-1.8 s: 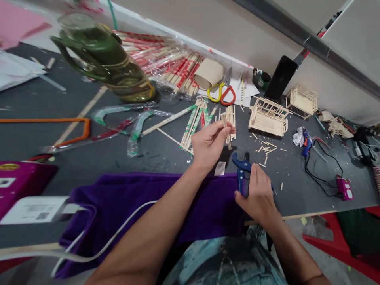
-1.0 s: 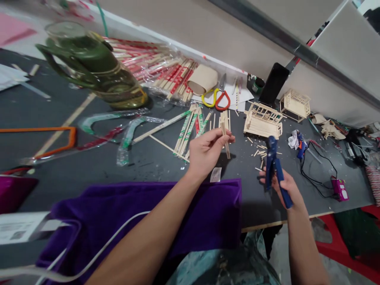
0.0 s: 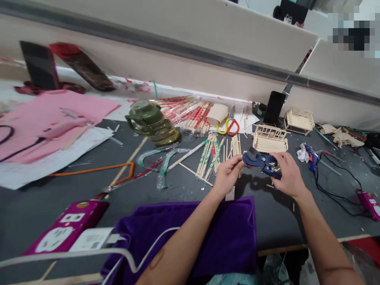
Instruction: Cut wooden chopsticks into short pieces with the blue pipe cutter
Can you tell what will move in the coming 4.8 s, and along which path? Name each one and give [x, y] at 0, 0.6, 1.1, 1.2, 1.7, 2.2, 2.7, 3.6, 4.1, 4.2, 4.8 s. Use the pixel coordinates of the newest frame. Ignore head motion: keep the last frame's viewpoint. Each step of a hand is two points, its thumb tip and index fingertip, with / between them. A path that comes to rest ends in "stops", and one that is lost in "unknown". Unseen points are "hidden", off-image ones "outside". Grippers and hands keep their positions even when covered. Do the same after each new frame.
blue pipe cutter: [261, 162] [261, 167] [257, 173] [256, 173] [254, 175] [252, 176] [252, 178] [253, 176] [254, 174] [258, 171] [259, 170]
wooden chopstick: [240, 165] [242, 173] [240, 176] [239, 176] [241, 173] [240, 173] [239, 175] [240, 175] [240, 167] [235, 162] [229, 160]
left hand: [248, 161]/[250, 167] [249, 171]/[245, 180] [245, 175]/[243, 183] [245, 174]/[242, 182] [246, 169]/[244, 179] [245, 171]/[240, 184] [246, 174]/[240, 185] [245, 172]/[241, 184] [241, 166]/[243, 169] [236, 163]/[238, 164] [232, 159]/[235, 158]
right hand: [274, 175]/[269, 154] [274, 178]/[268, 159] [271, 183]/[264, 166] [271, 183]/[263, 167] [268, 186]/[262, 168] [264, 188]/[260, 169] [263, 190]/[260, 168] [263, 189]/[261, 167] [262, 190]/[258, 170] [264, 188]/[260, 169] [265, 185]/[262, 165]

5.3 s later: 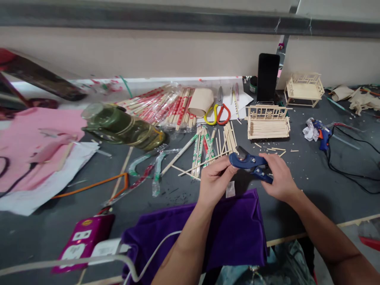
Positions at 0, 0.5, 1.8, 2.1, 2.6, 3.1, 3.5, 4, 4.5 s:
blue pipe cutter: [251, 164] [249, 167] [259, 170] [261, 173] [259, 171] [260, 173] [261, 171] [260, 171] [258, 173]
wooden chopstick: [228, 166] [229, 169] [228, 180] [230, 183] [232, 181] [233, 180] [233, 180] [231, 180] [235, 176]
left hand: [239, 165]/[241, 169] [240, 167]/[241, 173] [245, 168]/[248, 172] [249, 169]/[252, 176] [250, 168]/[252, 172] [252, 168]/[252, 172] [253, 169]/[253, 172] [252, 167]/[251, 171] [251, 170]/[250, 168]
right hand: [264, 178]/[258, 156] [264, 180]/[257, 157] [262, 183]/[261, 174] [262, 187]/[265, 184] [261, 185]/[265, 182] [262, 187]/[266, 185] [263, 186]/[266, 184] [263, 184]/[266, 182] [267, 191]/[265, 174]

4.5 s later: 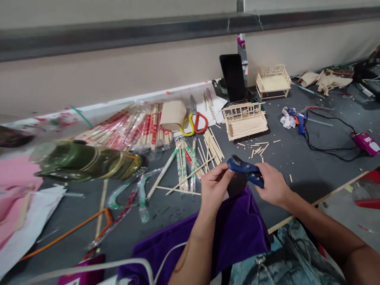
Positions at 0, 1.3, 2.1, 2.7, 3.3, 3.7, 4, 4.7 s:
wooden chopstick: [221, 179] [227, 179] [225, 171] [223, 170] [219, 184] [221, 186] [224, 183] [222, 172]
left hand: [235, 169]/[235, 168] [238, 175]/[239, 177] [235, 170]/[235, 176] [234, 167]/[234, 166] [233, 173]/[234, 174] [239, 176]/[239, 181] [240, 176]/[240, 180] [236, 169]/[237, 173]
right hand: [258, 184]/[253, 169] [257, 189]/[252, 172] [251, 186]/[253, 181] [251, 180]/[252, 178] [258, 186]/[253, 168] [258, 187]/[253, 170] [257, 187]/[253, 171] [251, 185]/[255, 181]

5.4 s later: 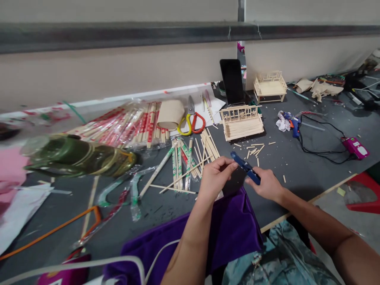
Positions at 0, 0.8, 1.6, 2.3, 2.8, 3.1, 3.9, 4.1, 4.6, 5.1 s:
blue pipe cutter: [245, 167] [247, 165] [262, 158] [263, 160] stops
wooden chopstick: [217, 177] [222, 184] [204, 185] [194, 186] stops
long wooden chopstick: [185, 175] [185, 175] [185, 175] [181, 180] [177, 171] [173, 162] [180, 162] [181, 161] [185, 159] [185, 166]
right hand: [246, 181]/[250, 179] [247, 178]/[251, 179] [255, 172]/[253, 167] [254, 176]/[252, 168] stops

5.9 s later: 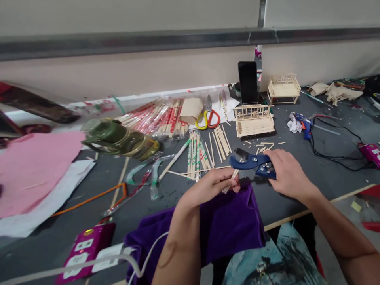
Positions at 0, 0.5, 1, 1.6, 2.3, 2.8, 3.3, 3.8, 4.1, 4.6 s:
blue pipe cutter: [253, 163] [253, 165] [251, 170] [252, 174] [270, 144] [268, 142] [264, 142] [252, 163] [247, 164] [246, 168]
long wooden chopstick: [232, 179] [233, 176] [231, 179] [231, 183] [242, 179] [241, 178] [239, 165] [231, 167] [230, 168] [229, 169]
left hand: [239, 181]/[235, 188] [234, 181]/[233, 190] [229, 183]/[234, 190] [232, 185]/[232, 195] [249, 188]/[245, 191] [248, 183]/[249, 182] [245, 166]/[243, 168] [237, 167]/[235, 169] [235, 167]/[234, 174] [234, 169]/[233, 174]
right hand: [271, 172]/[262, 155] [271, 176]/[262, 158] [271, 179]/[261, 160] [268, 184]/[258, 167] [250, 162]/[255, 156] [249, 157]/[253, 151] [244, 158]/[249, 153] [263, 175]/[260, 160] [262, 176]/[259, 160] [260, 178]/[256, 169]

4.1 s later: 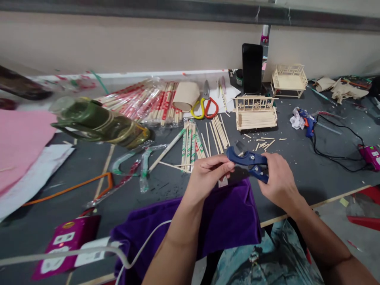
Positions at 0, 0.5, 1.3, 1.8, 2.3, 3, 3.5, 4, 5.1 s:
blue pipe cutter: [248, 161] [247, 165] [248, 164] [250, 162] [256, 160] [272, 157] [274, 156] [272, 157] [270, 156]
long wooden chopstick: [229, 164] [228, 166] [231, 162] [234, 159] [231, 159] [225, 157] [201, 143] [206, 141] [216, 139]
left hand: [235, 164]/[233, 170] [235, 166]/[232, 171] [235, 162]/[235, 166] [238, 160]/[237, 165] [235, 159]/[233, 164] [232, 158]/[228, 160] [202, 127]/[200, 130] unknown
right hand: [262, 174]/[260, 157] [260, 176]/[257, 166] [250, 177]/[254, 177] [250, 174]/[255, 176] [253, 170]/[258, 174] [264, 167]/[260, 160] [263, 167]/[260, 158] [262, 169]/[259, 160] [261, 170]/[258, 160]

